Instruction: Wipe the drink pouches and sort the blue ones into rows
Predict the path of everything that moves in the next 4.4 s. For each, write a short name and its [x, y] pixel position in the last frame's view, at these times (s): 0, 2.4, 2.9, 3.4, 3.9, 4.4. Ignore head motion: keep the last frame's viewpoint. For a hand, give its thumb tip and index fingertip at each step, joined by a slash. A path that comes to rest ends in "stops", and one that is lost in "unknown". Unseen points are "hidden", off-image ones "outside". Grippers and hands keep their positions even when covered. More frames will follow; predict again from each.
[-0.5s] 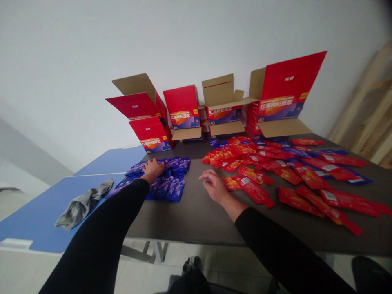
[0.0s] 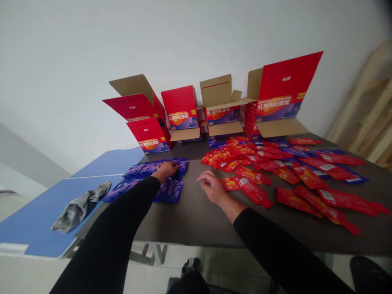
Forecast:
red drink pouch: [297, 201] hidden hidden [274, 173] [266, 180] [266, 180]
left hand: [179, 165]/[177, 165] [208, 171]/[208, 176] [210, 171]/[209, 176] [211, 172]/[211, 176] stops
right hand: [204, 185]/[198, 182] [233, 175]/[230, 172] unknown

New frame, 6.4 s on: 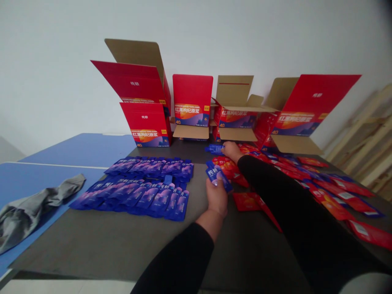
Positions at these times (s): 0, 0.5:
blue drink pouch: [215, 149] [211, 171]
left hand: [220, 174]/[218, 175] [212, 173]/[214, 171]
right hand: [223, 150]/[223, 149] [229, 167]/[228, 168]

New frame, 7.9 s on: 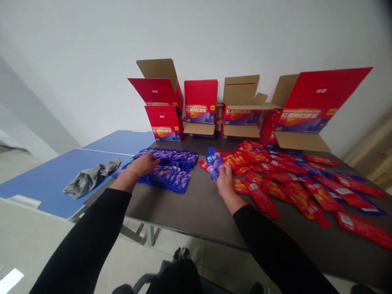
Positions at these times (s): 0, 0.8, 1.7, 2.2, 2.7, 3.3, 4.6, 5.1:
blue drink pouch: hidden [208, 156] [139, 167] [132, 168] [125, 170] hidden hidden hidden
left hand: [162, 162]/[158, 167] [212, 167]/[205, 159] [146, 166]/[141, 165] unknown

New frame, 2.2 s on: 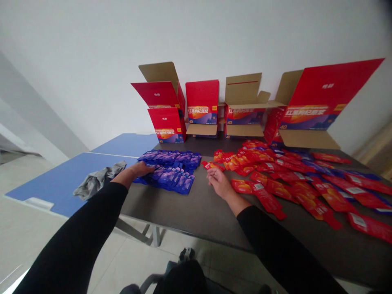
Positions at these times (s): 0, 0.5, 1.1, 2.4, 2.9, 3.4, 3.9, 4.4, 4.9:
blue drink pouch: hidden hidden hidden [309, 161] [306, 155] [238, 179] [239, 174] stops
blue drink pouch: hidden hidden hidden hidden hidden [384, 204] [384, 204] [377, 193] [370, 184]
right hand: [209, 178]/[208, 173] [208, 176]/[208, 173] [225, 165]/[225, 167] [310, 169]/[307, 160] [307, 164]/[303, 153] [242, 178]/[235, 167] [291, 172]/[284, 163] unknown

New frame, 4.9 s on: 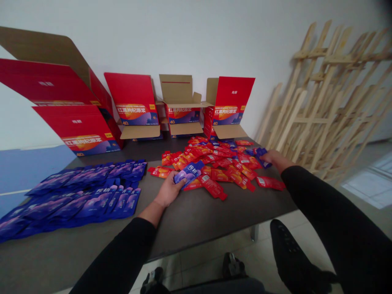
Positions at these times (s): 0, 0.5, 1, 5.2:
blue drink pouch: [189, 173] [179, 168] [181, 175] [182, 166]
blue drink pouch: [263, 158] [212, 156] [183, 167] [157, 168]
left hand: [187, 179]/[181, 178] [181, 171]/[175, 171] [186, 175]/[182, 170] [154, 167]/[161, 165]
right hand: [258, 152]/[261, 154] [210, 152]/[210, 154] [184, 168]/[186, 172] [185, 167]/[184, 168]

